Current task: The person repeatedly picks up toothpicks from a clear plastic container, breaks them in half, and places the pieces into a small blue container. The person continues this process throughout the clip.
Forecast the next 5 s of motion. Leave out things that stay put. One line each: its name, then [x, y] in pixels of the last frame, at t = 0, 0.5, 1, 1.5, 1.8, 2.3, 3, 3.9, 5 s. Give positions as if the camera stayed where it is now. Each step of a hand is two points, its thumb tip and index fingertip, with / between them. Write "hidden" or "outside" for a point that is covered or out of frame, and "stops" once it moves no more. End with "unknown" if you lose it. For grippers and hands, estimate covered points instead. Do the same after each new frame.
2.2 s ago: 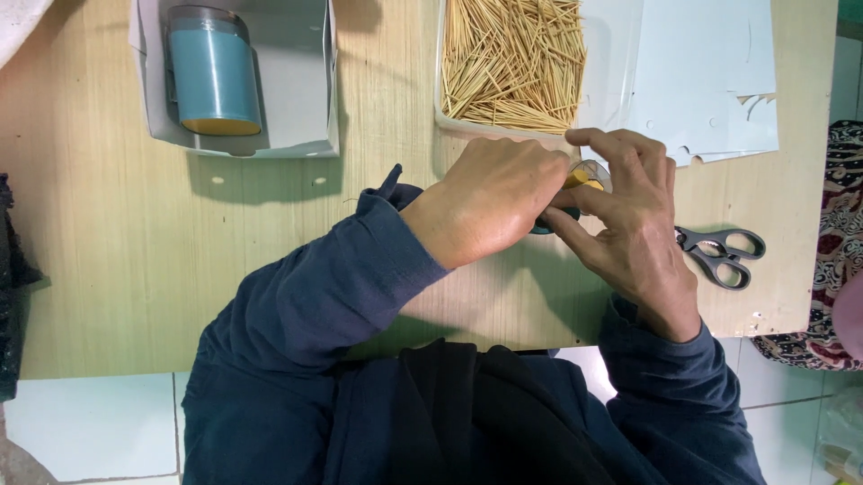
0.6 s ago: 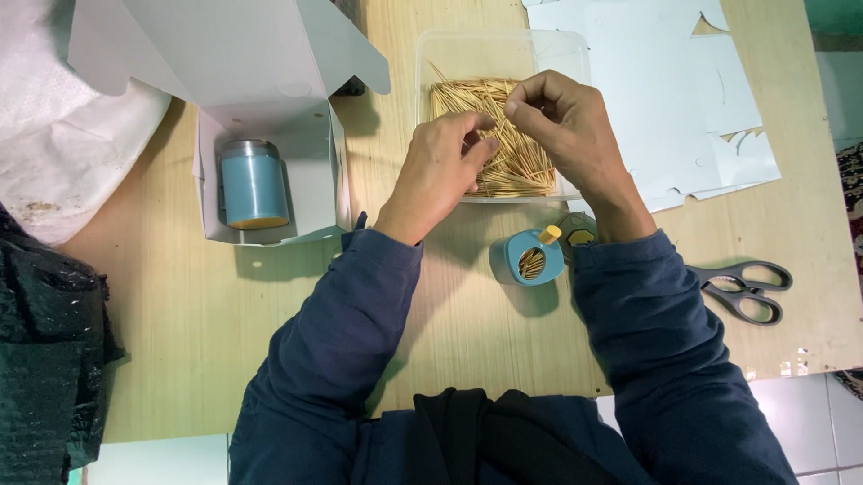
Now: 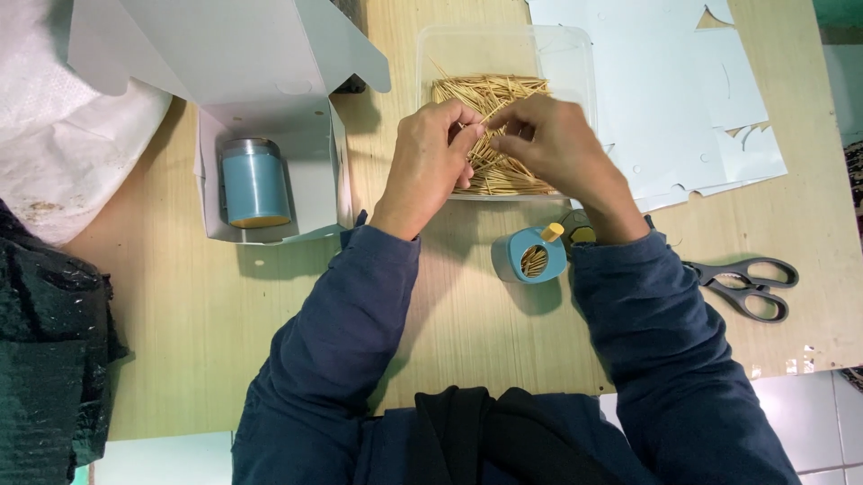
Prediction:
small bunch of toothpicks: [483, 124] [489, 135] [482, 117] [485, 121] [483, 117] [481, 114] [481, 111] [499, 125] [575, 195]
left hand: [478, 126]/[486, 129] [494, 142]/[493, 154] [481, 124]/[476, 133] [478, 128]/[486, 138] [478, 126]/[479, 142] [478, 126]/[478, 138] [481, 125]/[483, 134] [503, 133]/[496, 151] [571, 218]/[573, 218]
right hand: [494, 142]/[492, 125] [515, 98]/[518, 63] [493, 129]/[491, 111] [496, 115]/[497, 116] [507, 100]/[505, 101] [480, 160]/[485, 156] [483, 138]/[492, 141] [507, 106]/[511, 106] [593, 203]/[593, 163]

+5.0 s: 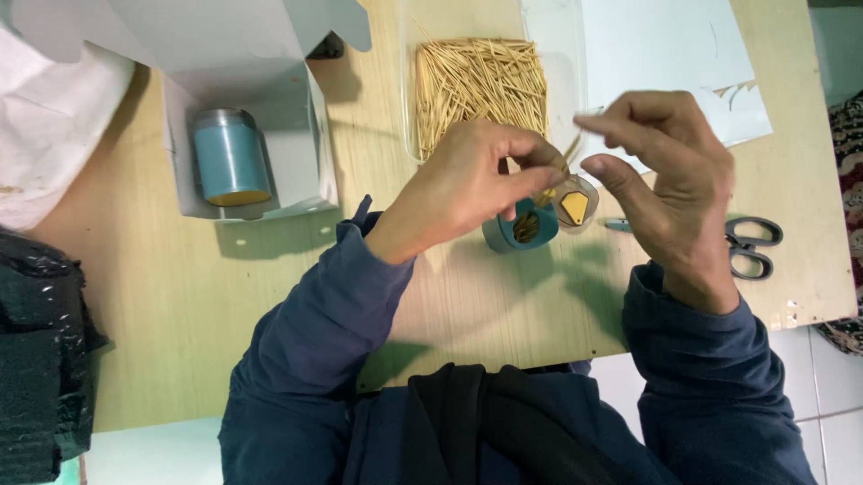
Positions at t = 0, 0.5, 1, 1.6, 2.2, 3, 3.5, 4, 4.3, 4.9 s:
small bunch of toothpicks: [568, 156] [564, 202] [534, 219] [520, 226] hidden hidden hidden hidden hidden hidden
small bunch of toothpicks: hidden hidden hidden hidden hidden hidden [469, 77] [465, 76] [453, 79] [449, 74]
left hand: [564, 180]/[565, 181] [552, 214]/[555, 215] [525, 220]/[524, 224] [511, 212]/[511, 211] [460, 95]/[482, 94] [445, 85]/[464, 81] [447, 87]/[463, 80] [465, 81]/[469, 82] [446, 68]/[441, 74] [445, 67]/[440, 67]
right hand: [587, 162]/[586, 121] [580, 196]/[589, 182] [543, 208]/[545, 209] [524, 216]/[528, 219] [531, 98]/[522, 93] [484, 69]/[484, 81] [477, 75]/[486, 84] [470, 86]/[478, 94] [461, 110]/[466, 110] [464, 67]/[468, 76]

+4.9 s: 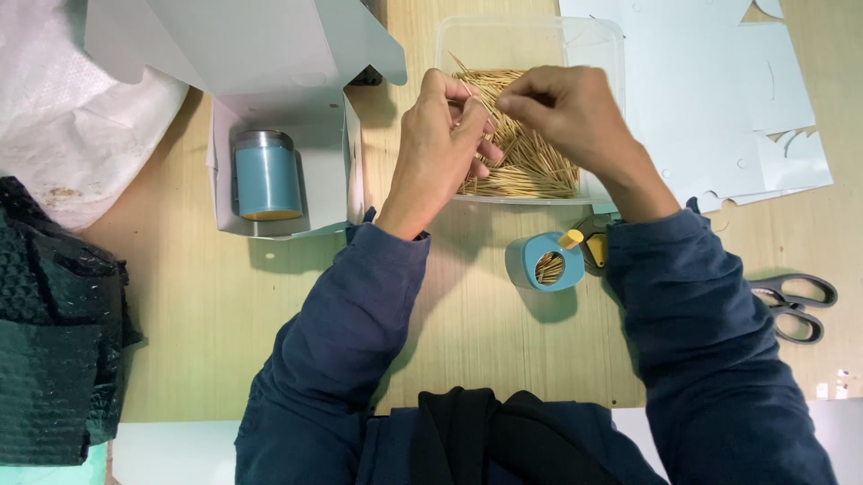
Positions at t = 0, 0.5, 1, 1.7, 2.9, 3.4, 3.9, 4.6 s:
small bunch of toothpicks: [483, 108] [492, 106] [499, 102] [488, 112] [498, 113] [507, 109] [491, 115] [494, 109]
left hand: [479, 102]/[474, 101] [489, 106]/[489, 112] [496, 102]/[501, 106] [487, 96]/[485, 105] [500, 110]/[499, 119] [509, 118]/[504, 129] [492, 105]/[496, 116] [494, 104]/[497, 111]
right hand: [500, 100]/[502, 108] [498, 106]/[504, 109] [501, 107]/[503, 109] [496, 124]/[503, 131] [519, 80]/[527, 87] [513, 86]/[513, 90] [503, 127]/[524, 130] [514, 86]/[521, 101]

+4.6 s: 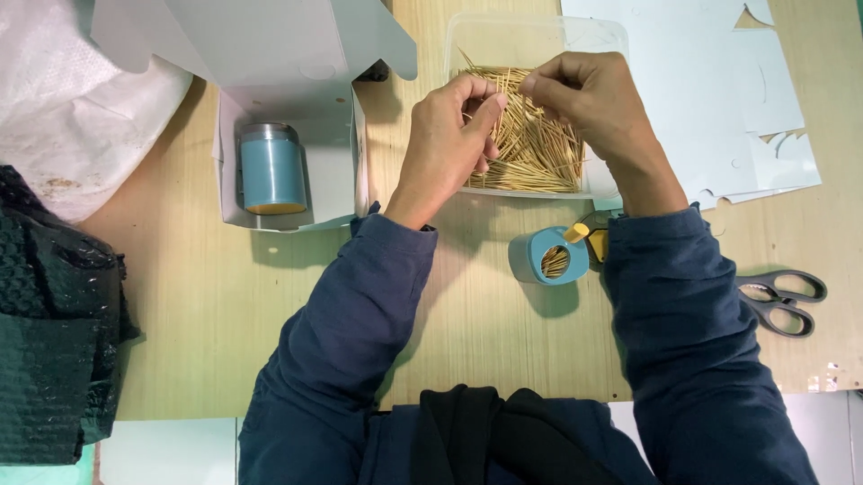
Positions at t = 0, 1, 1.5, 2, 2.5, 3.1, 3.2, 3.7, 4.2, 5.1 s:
small bunch of toothpicks: [502, 104] [535, 115] [605, 201] [574, 241] [548, 268] hidden hidden hidden hidden hidden
small bunch of toothpicks: hidden hidden hidden hidden hidden hidden hidden hidden [534, 104] [524, 81]
left hand: [502, 98]/[505, 106] [538, 122]/[535, 126] [605, 217]/[603, 212] [573, 254]/[553, 259] [533, 215]/[539, 204] [536, 178]/[538, 176] [533, 146]/[537, 147] [528, 104]/[542, 99] [529, 107]/[541, 98] [522, 87]/[523, 94]
right hand: [521, 82]/[527, 97] [535, 99]/[539, 107] [607, 204]/[612, 185] [588, 244]/[582, 234] [549, 265]/[554, 258] [594, 206]/[587, 193] [591, 148]/[583, 143] [553, 121]/[550, 135] [545, 101]/[543, 106] [541, 138]/[532, 142]

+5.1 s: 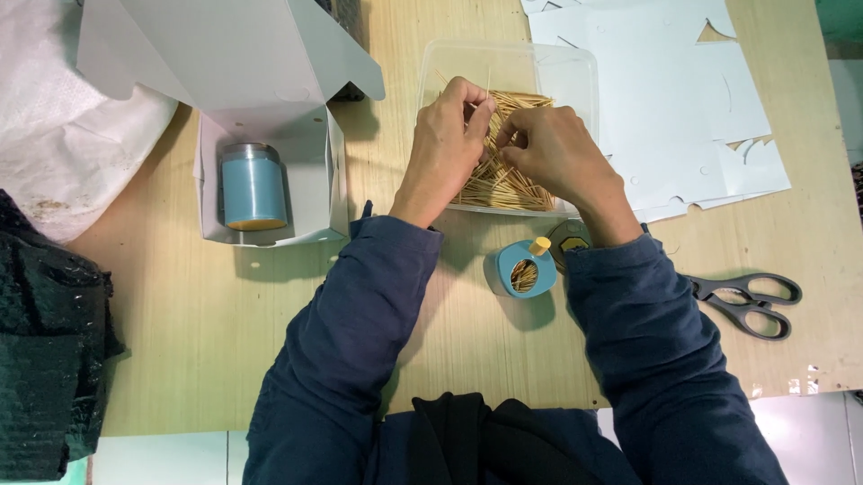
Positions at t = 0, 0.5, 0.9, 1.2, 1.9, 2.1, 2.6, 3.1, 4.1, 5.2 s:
small bunch of toothpicks: [488, 98] [506, 121] [498, 109] [498, 110] [510, 120] [501, 118] stops
left hand: [487, 103]/[488, 110] [509, 125]/[505, 128] [499, 114]/[496, 124] [498, 114]/[493, 124] [509, 127]/[499, 143] [502, 121]/[502, 131] [499, 126]/[504, 133] [500, 118]/[500, 134] [501, 117]/[502, 129] [501, 115]/[503, 126]
right hand: [511, 151]/[503, 155] [513, 96]/[509, 71] [522, 121]/[527, 120] [524, 147]/[528, 150] [517, 95]/[515, 106] [520, 110]/[515, 116] [526, 141]/[526, 153] [526, 118]/[518, 128] [516, 105]/[520, 112] [512, 130]/[539, 154]

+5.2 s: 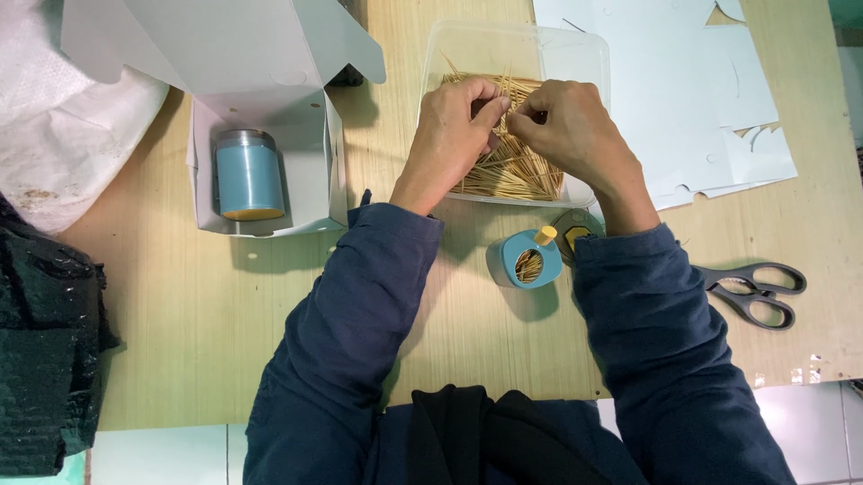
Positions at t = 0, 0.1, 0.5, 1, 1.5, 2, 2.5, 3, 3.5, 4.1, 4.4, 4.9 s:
small bunch of toothpicks: [507, 101] [507, 101] [506, 100] [506, 98] [507, 102] [520, 100] [533, 165] [549, 252] [523, 280] hidden hidden hidden
left hand: [506, 100]/[507, 111] [505, 101]/[507, 114] [505, 100]/[505, 116] [506, 100]/[504, 115] [507, 103]/[509, 115] [521, 104]/[524, 113] [543, 179]/[531, 185] [548, 260]/[548, 253] [501, 273]/[506, 255] [506, 278]/[512, 253] [507, 276]/[513, 255] [501, 282]/[509, 270]
right hand: [516, 115]/[544, 141] [516, 116]/[549, 139] [512, 134]/[513, 144] [507, 132]/[510, 138] [517, 109]/[515, 113] [522, 90]/[530, 95] [533, 157]/[535, 143] [560, 254]/[563, 244] [527, 270]/[529, 267] [542, 275]/[532, 262] [550, 286]/[543, 271] [578, 283]/[570, 266]

